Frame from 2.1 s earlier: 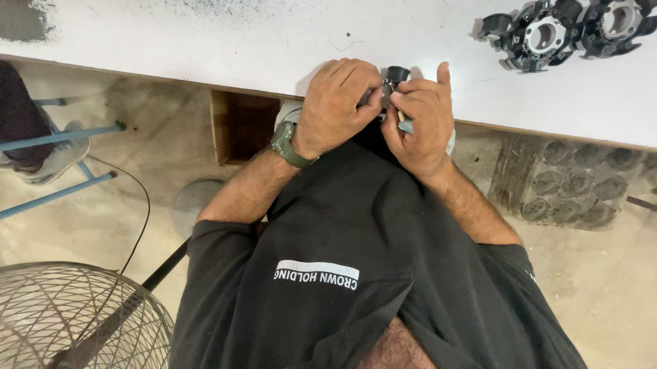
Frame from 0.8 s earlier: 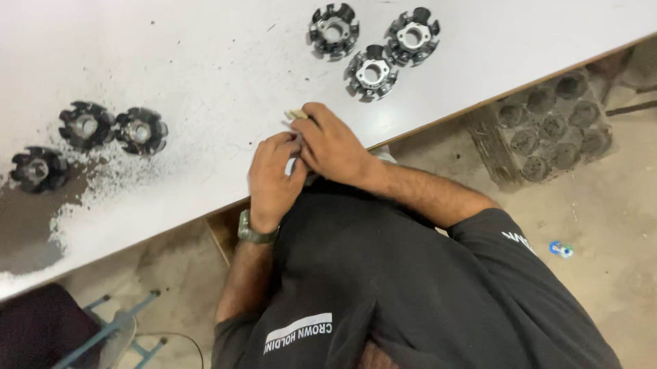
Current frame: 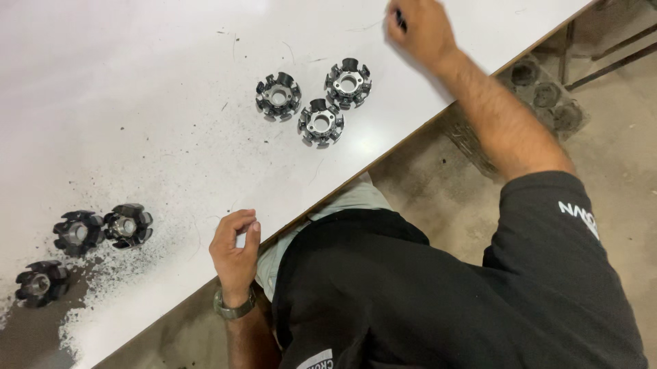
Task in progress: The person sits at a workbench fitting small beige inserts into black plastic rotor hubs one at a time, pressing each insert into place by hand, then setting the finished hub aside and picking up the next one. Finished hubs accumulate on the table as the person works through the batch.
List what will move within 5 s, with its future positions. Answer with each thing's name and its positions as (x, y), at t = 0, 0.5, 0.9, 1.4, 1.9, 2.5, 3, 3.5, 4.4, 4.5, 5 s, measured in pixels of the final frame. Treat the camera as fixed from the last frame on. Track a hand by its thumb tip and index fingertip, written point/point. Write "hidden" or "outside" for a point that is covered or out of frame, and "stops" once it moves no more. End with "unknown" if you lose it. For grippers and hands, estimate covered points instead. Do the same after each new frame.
black stator hub with metal centre: (127, 225) (127, 225) (127, 225) (121, 224) (262, 207) (280, 209) (278, 211) stops
small blade with beige taped grip: (281, 157) (294, 141) (304, 128) (273, 74) (287, 166) (267, 183) (278, 182) (295, 164) (290, 206) stops
left hand: (256, 223)/(252, 218) (258, 226)/(254, 221) (260, 225)/(255, 220) (144, 208)/(72, 204) (291, 213)/(230, 189) (269, 207)/(263, 191) (266, 209)/(261, 207) (267, 210)/(261, 207) (269, 218)/(262, 214) (269, 218)/(261, 214) (274, 217)/(267, 211)

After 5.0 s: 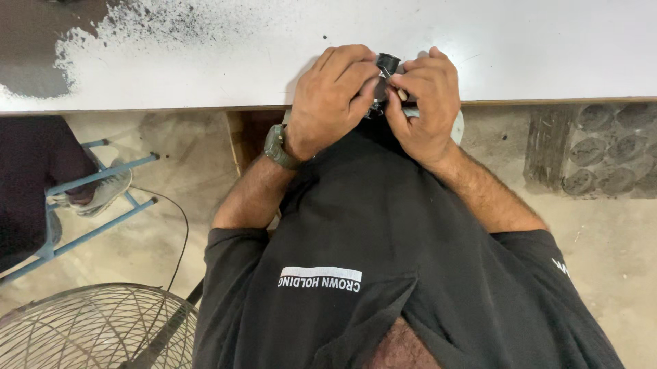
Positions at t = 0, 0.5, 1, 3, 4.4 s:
black stator hub with metal centre: (378, 86) (379, 92) (377, 90) outside outside
black stator hub with metal centre: hidden hidden hidden outside (383, 79)
small blade with beige taped grip: (397, 89) (396, 104) (396, 103) (502, 41) (411, 97)
left hand: (371, 82)/(372, 70) (366, 82)/(368, 69) (357, 85)/(358, 75) outside (379, 80)/(379, 68)
right hand: (389, 88)/(397, 80) (387, 99)/(393, 94) (387, 97)/(393, 93) (499, 51)/(522, 36) (400, 91)/(408, 83)

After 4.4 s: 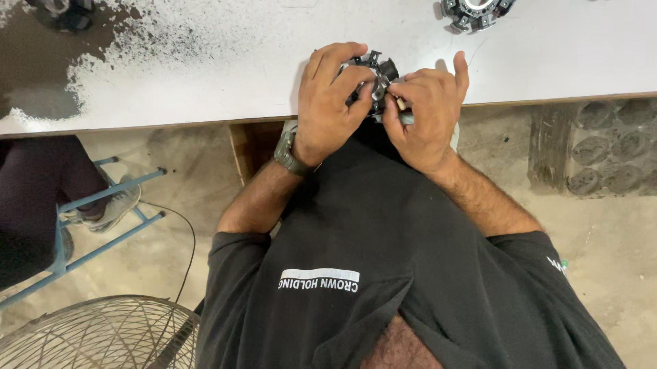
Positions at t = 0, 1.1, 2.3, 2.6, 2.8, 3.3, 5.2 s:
black stator hub with metal centre: (371, 85) (371, 83) (367, 87) (368, 90) (368, 91) (368, 91) (495, 13)
small blade with beige taped grip: (399, 100) (399, 100) (401, 84) (392, 100) (393, 99) (392, 101) (470, 63)
right hand: (389, 96)/(396, 87) (391, 92)/(394, 86) (392, 82)/(395, 73) (384, 97)/(387, 91) (385, 92)/(387, 85) (384, 94)/(386, 89) (469, 68)/(484, 53)

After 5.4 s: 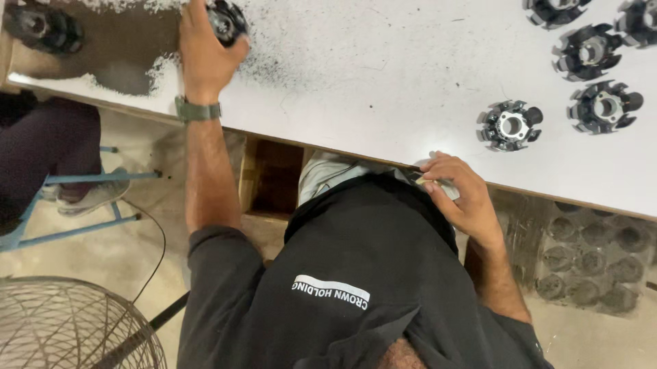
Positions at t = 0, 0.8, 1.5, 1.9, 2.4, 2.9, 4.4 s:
black stator hub with metal centre: (222, 23) (407, 138) (406, 139) (401, 141) stops
small blade with beige taped grip: (421, 178) (454, 145) (454, 138) (421, 154) (424, 142) (418, 147) (418, 156)
left hand: (252, 27)/outside (384, 175)/(405, 104) (385, 158)/(398, 137) (395, 142)/(395, 130) stops
right hand: (428, 186)/(430, 178) (457, 154)/(467, 146) (449, 153)/(456, 146) (414, 151)/(423, 145) (416, 137)/(424, 133) (413, 148)/(422, 139) (411, 154)/(419, 148)

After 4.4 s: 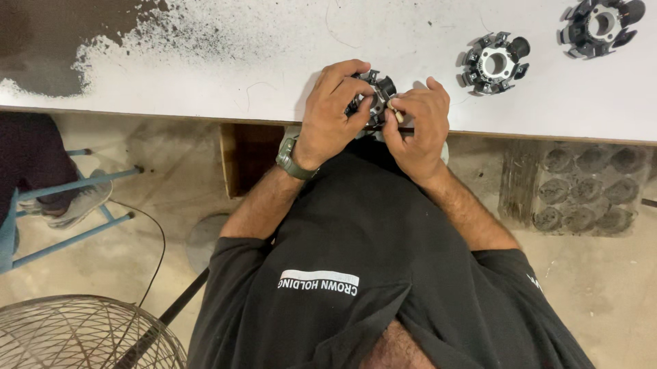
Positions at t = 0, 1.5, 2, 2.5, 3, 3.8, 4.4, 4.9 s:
small blade with beige taped grip: (395, 112) (393, 109) (398, 97) (400, 101) (388, 114) (385, 115) (409, 93) (450, 41)
left hand: (366, 99)/(367, 89) (369, 98)/(363, 96) (361, 82)/(359, 72) (364, 91)/(366, 75) (360, 97)/(361, 87) (351, 103)/(351, 97) (322, 79)/(320, 74) (308, 61)/(268, 19)
right hand: (389, 110)/(395, 102) (388, 109)/(390, 100) (392, 96)/(400, 90) (392, 99)/(397, 91) (380, 111)/(385, 104) (376, 111)/(381, 103) (403, 94)/(410, 85) (361, 134)/(371, 116)

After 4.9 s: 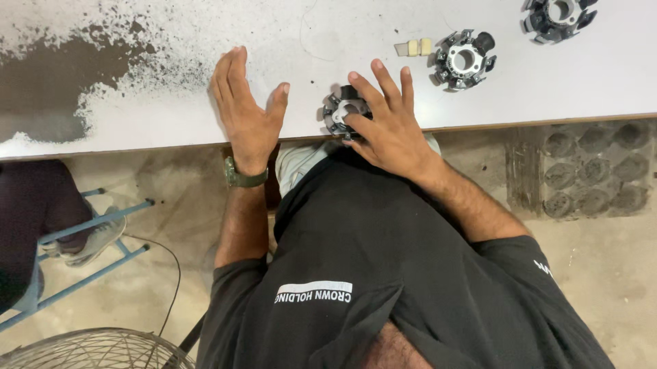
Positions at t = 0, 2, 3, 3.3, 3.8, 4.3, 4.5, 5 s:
black stator hub with metal centre: hidden outside (466, 102) (426, 118) (395, 98) (387, 101) (384, 103) (376, 109)
left hand: (286, 83)/(242, 49) (285, 92)/(258, 65) (401, 140)/(397, 93) (425, 163)/(417, 109) (392, 132)/(378, 107) (369, 127)/(351, 117) (352, 116)/(343, 117) (345, 116)/(327, 104)
right hand: (347, 144)/(353, 125) outside (479, 63)/(463, 104) (450, 67)/(419, 102) (434, 83)/(393, 72) (430, 83)/(386, 76) (428, 86)/(383, 79) (394, 99)/(379, 86)

